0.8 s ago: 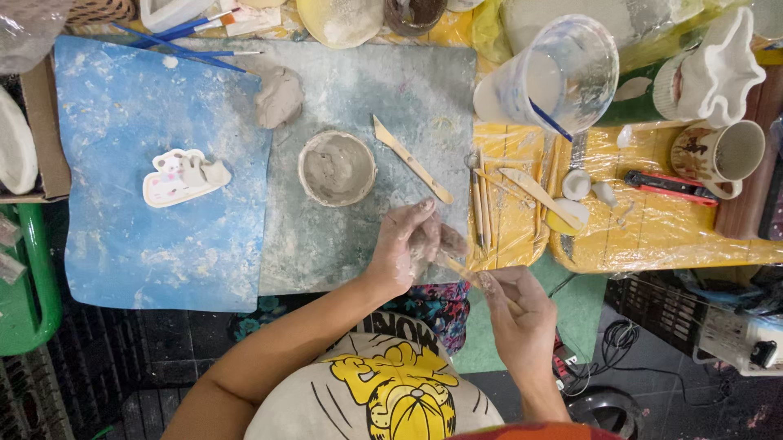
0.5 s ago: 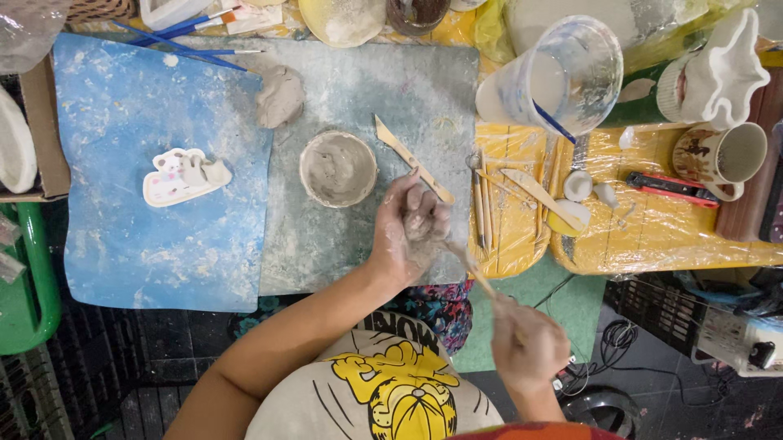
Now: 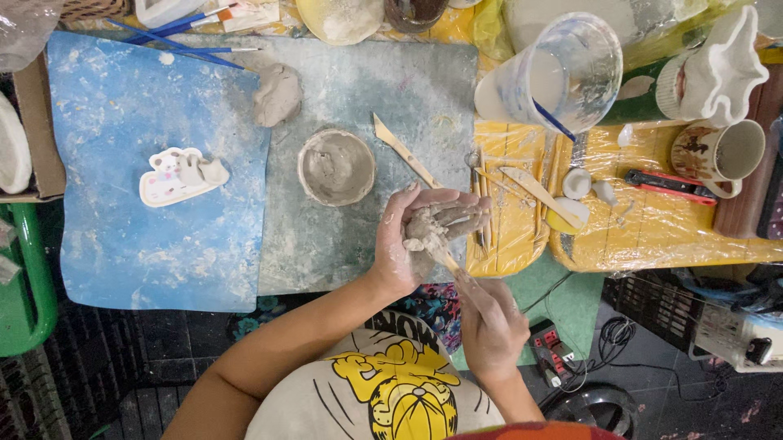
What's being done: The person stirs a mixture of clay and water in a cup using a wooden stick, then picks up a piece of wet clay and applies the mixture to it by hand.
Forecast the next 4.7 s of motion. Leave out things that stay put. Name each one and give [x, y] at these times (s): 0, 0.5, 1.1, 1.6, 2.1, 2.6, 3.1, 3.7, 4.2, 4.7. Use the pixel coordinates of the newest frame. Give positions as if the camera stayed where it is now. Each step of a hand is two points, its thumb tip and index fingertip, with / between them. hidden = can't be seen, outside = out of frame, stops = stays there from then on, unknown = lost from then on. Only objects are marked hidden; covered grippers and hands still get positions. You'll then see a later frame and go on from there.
wooden sculpting stick: [455, 269] [447, 262] [463, 276] [473, 281] [473, 279] [479, 287] [482, 296] [463, 284] [467, 283] [446, 293]
lump of wet gray clay: [425, 229] [420, 230] [432, 235] [439, 235] [442, 242] [440, 239] [437, 242] [439, 258] [434, 255] [395, 233]
left hand: [410, 189]/[451, 198] [410, 192]/[435, 216] [415, 181]/[432, 199] [458, 225]/[476, 180] [448, 215]/[467, 162] [455, 251]/[476, 175] [446, 260]/[468, 183] [436, 215]/[457, 232] [402, 200]/[459, 231] [325, 181]/[404, 141]
right hand: [466, 286]/[469, 278] [449, 283]/[448, 263] [472, 295]/[472, 283] [482, 302]/[487, 287] [479, 298]/[488, 288] [489, 302]/[499, 292] [491, 305]/[503, 297] [478, 301]/[483, 287] [480, 281]/[483, 277] [452, 300]/[471, 301]

